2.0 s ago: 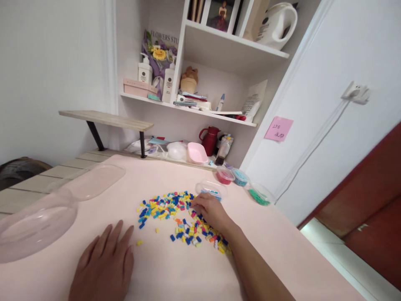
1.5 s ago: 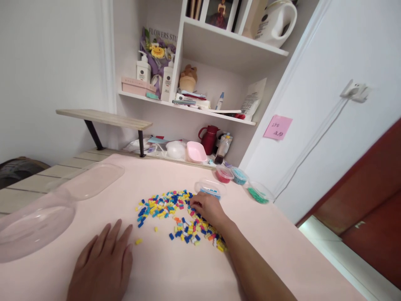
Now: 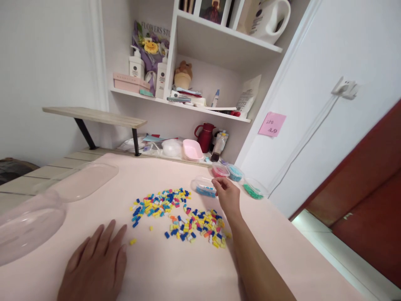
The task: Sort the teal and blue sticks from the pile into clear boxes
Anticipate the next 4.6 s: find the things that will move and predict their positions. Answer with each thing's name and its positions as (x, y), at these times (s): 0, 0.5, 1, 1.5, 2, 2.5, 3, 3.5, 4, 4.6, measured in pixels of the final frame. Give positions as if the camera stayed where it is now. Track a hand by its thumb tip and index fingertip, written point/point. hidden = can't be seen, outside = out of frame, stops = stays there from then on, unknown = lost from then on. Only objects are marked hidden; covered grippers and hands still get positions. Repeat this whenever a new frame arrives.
small teal-blue stick: hidden hidden hidden hidden (185, 206) (201, 185) hidden hidden hidden hidden
right hand: (214, 180)/(213, 183) (193, 200)/(189, 203) (189, 205)/(185, 205) (190, 205)/(183, 205) (189, 206)/(184, 206) (204, 186)/(203, 185) (186, 201)/(183, 205) (190, 201)/(182, 197) (186, 207)/(181, 207) (187, 209)/(181, 208)

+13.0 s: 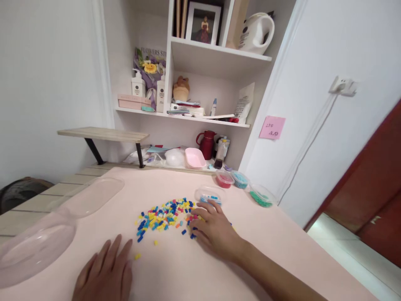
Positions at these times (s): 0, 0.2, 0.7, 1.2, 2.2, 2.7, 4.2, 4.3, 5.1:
right hand: (195, 230)/(188, 226) (176, 216)/(167, 220) (190, 211)/(180, 216) (186, 226)/(180, 220) (212, 187)/(213, 176) (188, 204)/(183, 206) (214, 185)/(213, 180) (209, 187)/(206, 184) (163, 237)/(166, 228)

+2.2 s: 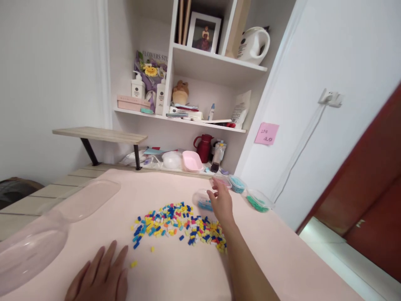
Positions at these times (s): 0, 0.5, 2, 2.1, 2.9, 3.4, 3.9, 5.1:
right hand: (210, 190)/(211, 180) (186, 208)/(181, 210) (212, 188)/(211, 184) (207, 190)/(205, 188) (160, 241)/(164, 232) (167, 230)/(164, 230) (210, 190)/(210, 186) (176, 223)/(170, 227)

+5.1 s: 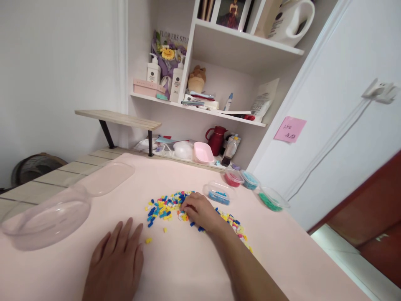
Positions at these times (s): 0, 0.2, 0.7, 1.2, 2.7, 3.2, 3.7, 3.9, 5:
right hand: (187, 209)/(181, 211) (187, 209)/(181, 211) (185, 211)/(181, 215) (188, 204)/(184, 208) (249, 229)/(246, 209) (253, 225)/(250, 210) (245, 215)/(244, 204) (244, 216)/(241, 204) (241, 217)/(238, 204)

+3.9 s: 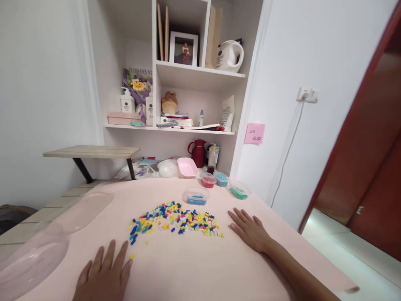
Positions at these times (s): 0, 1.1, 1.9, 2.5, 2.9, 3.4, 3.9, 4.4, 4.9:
left hand: (125, 269)/(124, 247) (127, 273)/(125, 249) (165, 249)/(152, 233) (167, 227)/(170, 215) (139, 213)/(141, 211) (157, 198)/(161, 196) (150, 209)/(157, 206) (152, 213)/(159, 208) (153, 212)/(159, 209)
right hand: (231, 226)/(228, 213) (228, 228)/(225, 214) (228, 228)/(225, 214) (228, 227)/(225, 214) (228, 228)/(225, 215) (231, 228)/(226, 217) (179, 204)/(174, 208) (168, 216)/(164, 216) (171, 215)/(167, 217)

